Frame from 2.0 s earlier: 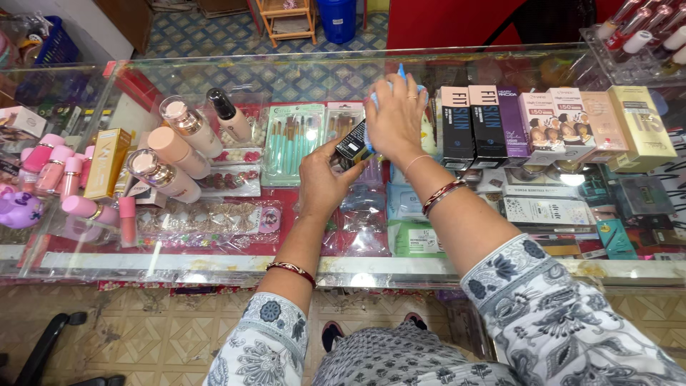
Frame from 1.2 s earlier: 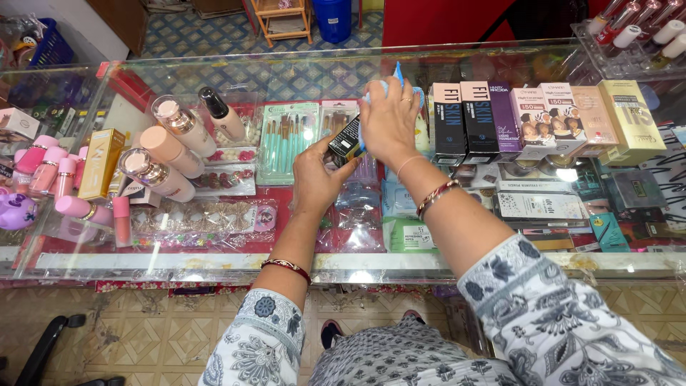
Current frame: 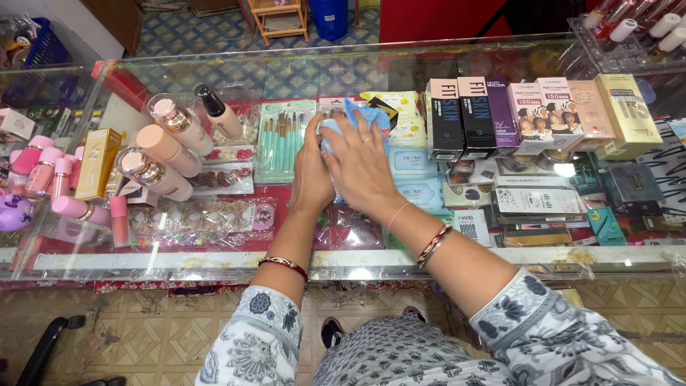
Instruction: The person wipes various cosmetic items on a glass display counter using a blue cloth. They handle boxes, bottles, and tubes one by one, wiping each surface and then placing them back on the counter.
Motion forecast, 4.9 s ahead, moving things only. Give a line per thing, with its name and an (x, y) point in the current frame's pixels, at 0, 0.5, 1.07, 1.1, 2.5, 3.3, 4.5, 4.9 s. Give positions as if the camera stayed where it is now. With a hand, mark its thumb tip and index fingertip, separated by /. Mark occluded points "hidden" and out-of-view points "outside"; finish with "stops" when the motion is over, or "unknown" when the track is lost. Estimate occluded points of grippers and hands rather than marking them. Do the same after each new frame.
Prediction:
blue cleaning cloth: (359, 120) (387, 102) (390, 102) (388, 102) (356, 119) (383, 106) (349, 96) (354, 90)
black and yellow BB cream box: (344, 141) (338, 148) (341, 145) (341, 145) hidden (333, 150) (326, 114) (329, 114)
left hand: (332, 149)/(317, 107) (353, 166)/(315, 114) (357, 167)/(314, 114) (356, 167)/(314, 114) (336, 152)/(332, 141) (349, 164)/(336, 143) (342, 110)/(335, 98) (344, 119)/(336, 101)
right hand: (331, 152)/(328, 129) (348, 120)/(357, 104) (357, 117)/(362, 101) (355, 118)/(361, 102) (321, 154)/(318, 132) (345, 127)/(346, 115) (344, 114)/(333, 92) (357, 121)/(341, 95)

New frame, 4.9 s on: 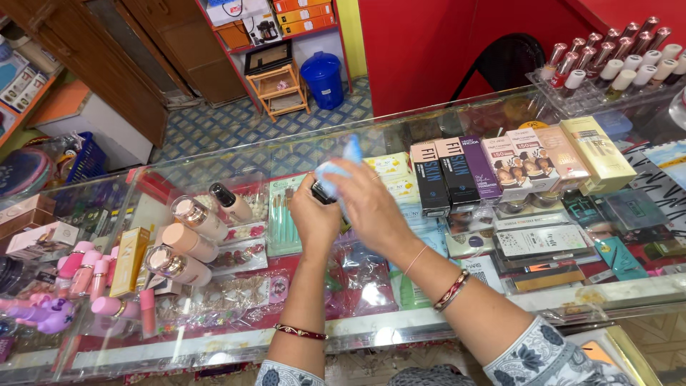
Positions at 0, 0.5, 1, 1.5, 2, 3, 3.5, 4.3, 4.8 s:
blue cleaning cloth: (339, 172) (363, 194) (376, 190) (474, 170) (481, 177) (262, 238) (154, 262) outside outside
black and yellow BB cream box: (322, 192) (323, 196) (341, 195) (384, 179) (401, 178) (409, 183) stops
left hand: (338, 191)/(329, 176) (290, 180)/(303, 178) (333, 173)/(326, 170) (381, 163)/(359, 146) (395, 166)/(380, 155) (228, 227)/(222, 209) (112, 290)/(101, 264) outside outside
right hand: (345, 196)/(328, 176) (371, 190)/(365, 165) (384, 174)/(378, 161) (498, 149)/(494, 140) (504, 152)/(500, 142) (261, 222)/(256, 208) (144, 274)/(135, 266) outside outside

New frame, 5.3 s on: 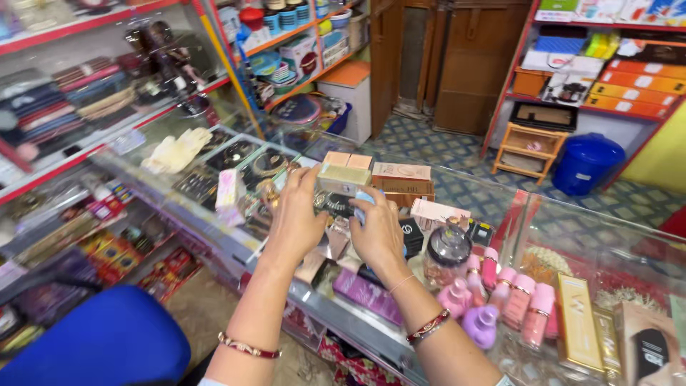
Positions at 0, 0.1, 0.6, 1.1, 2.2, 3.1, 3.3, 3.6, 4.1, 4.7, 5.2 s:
blue cleaning cloth: (362, 204) (361, 198) (354, 184) (360, 189) (379, 142) outside outside outside outside outside outside
pale gold cosmetic box: (343, 180) (343, 180) (343, 180) (328, 177) (377, 106) outside outside outside outside outside outside
left hand: (327, 215)/(316, 162) (325, 204)/(321, 154) (337, 189)/(350, 173) (351, 186)/(358, 174) (368, 123)/(352, 83) outside outside outside outside outside outside
right hand: (352, 220)/(349, 203) (352, 214)/(350, 197) (343, 195)/(347, 179) (347, 198)/(353, 184) (373, 147)/(383, 114) outside outside unknown

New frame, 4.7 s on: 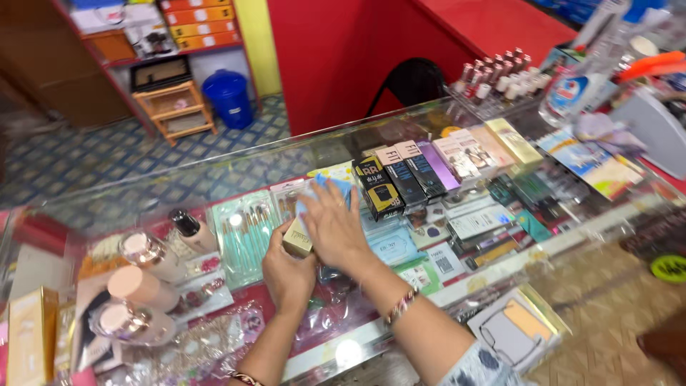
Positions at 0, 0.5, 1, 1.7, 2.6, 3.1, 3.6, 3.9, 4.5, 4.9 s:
blue cleaning cloth: (330, 195) (331, 224) (332, 199) hidden (340, 208) (345, 209) (346, 193) (347, 208) (344, 206) (347, 198)
pale gold cosmetic box: (302, 234) (304, 237) (305, 240) (317, 237) (315, 251) (322, 246) (331, 241) (316, 251) (322, 249) (325, 245)
left hand: (316, 242)/(294, 224) (304, 239)/(303, 236) (325, 250)/(301, 230) (333, 255)/(307, 229) (328, 247)/(317, 239) (332, 254)/(315, 237) (351, 252)/(324, 229) (335, 256)/(318, 237) (336, 257)/(321, 235) (344, 260)/(322, 234)
right hand: (305, 217)/(303, 195) (302, 256)/(295, 225) (305, 218)/(310, 191) (318, 201)/(319, 194) (322, 239)/(313, 222) (317, 243)/(316, 218) (328, 208)/(325, 195) (320, 242)/(318, 218) (322, 234)/(320, 213) (325, 223)/(324, 206)

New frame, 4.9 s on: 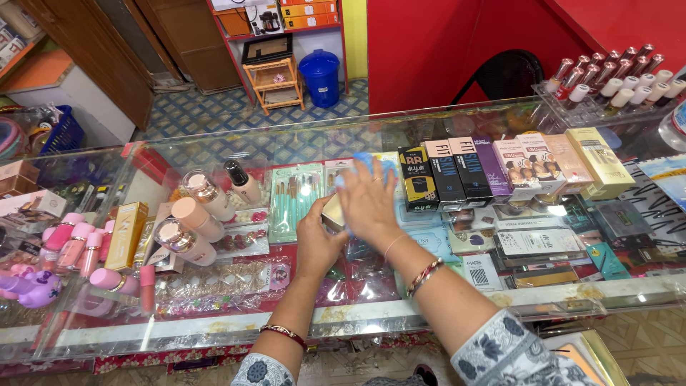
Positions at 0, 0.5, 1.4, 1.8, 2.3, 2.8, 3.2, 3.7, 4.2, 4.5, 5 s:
blue cleaning cloth: (367, 169) (363, 188) (373, 163) (364, 172) (350, 166) (363, 152) (360, 149) (368, 144) (361, 149) (364, 158) (364, 157)
pale gold cosmetic box: (336, 210) (343, 205) (342, 207) (332, 208) (334, 201) (336, 194) (332, 193) (339, 190) (340, 195) (335, 200) (334, 197)
left hand: (349, 228)/(335, 199) (348, 219)/(335, 192) (356, 225)/(337, 194) (343, 223)/(333, 196) (342, 200)/(332, 190) (347, 210)/(329, 182) (349, 208)/(329, 179) (349, 211)/(334, 174) (353, 205)/(335, 171) (354, 209)/(329, 174) (353, 211)/(338, 183)
right hand: (339, 189)/(343, 173) (362, 173)/(365, 161) (347, 181)/(353, 169) (332, 194)/(336, 179) (327, 190)/(329, 174) (334, 172)/(338, 157) (332, 169)/(336, 155) (342, 163)/(347, 151) (347, 161)/(346, 151) (336, 180)/(337, 164) (335, 181)/(339, 165)

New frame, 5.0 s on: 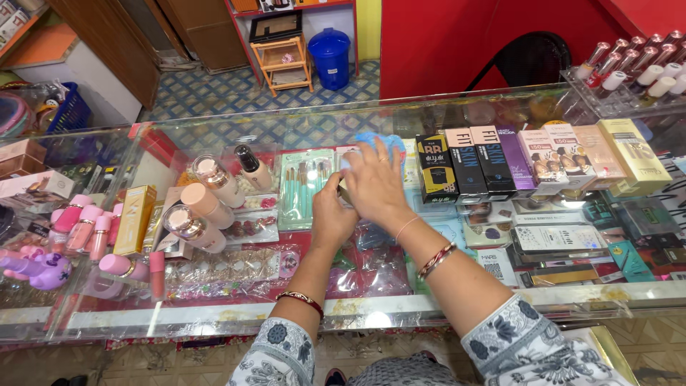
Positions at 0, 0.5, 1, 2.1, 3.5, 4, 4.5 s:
blue cleaning cloth: (377, 148) (385, 160) (361, 149) (367, 134) (401, 157) (406, 159) (408, 205)
pale gold cosmetic box: (345, 189) (358, 182) (345, 157) (349, 160) (359, 161) (355, 154) (414, 133)
left hand: (365, 203)/(349, 175) (368, 199)/(344, 171) (365, 156)/(355, 133) (356, 163)/(353, 148) (335, 141)/(357, 139) (324, 136)/(348, 129) (382, 117)/(388, 103)
right hand: (347, 172)/(350, 156) (382, 145)/(389, 147) (365, 138)/(366, 117) (356, 148)/(359, 132) (408, 144)/(409, 127) (415, 152)/(417, 135) (472, 145)/(443, 137)

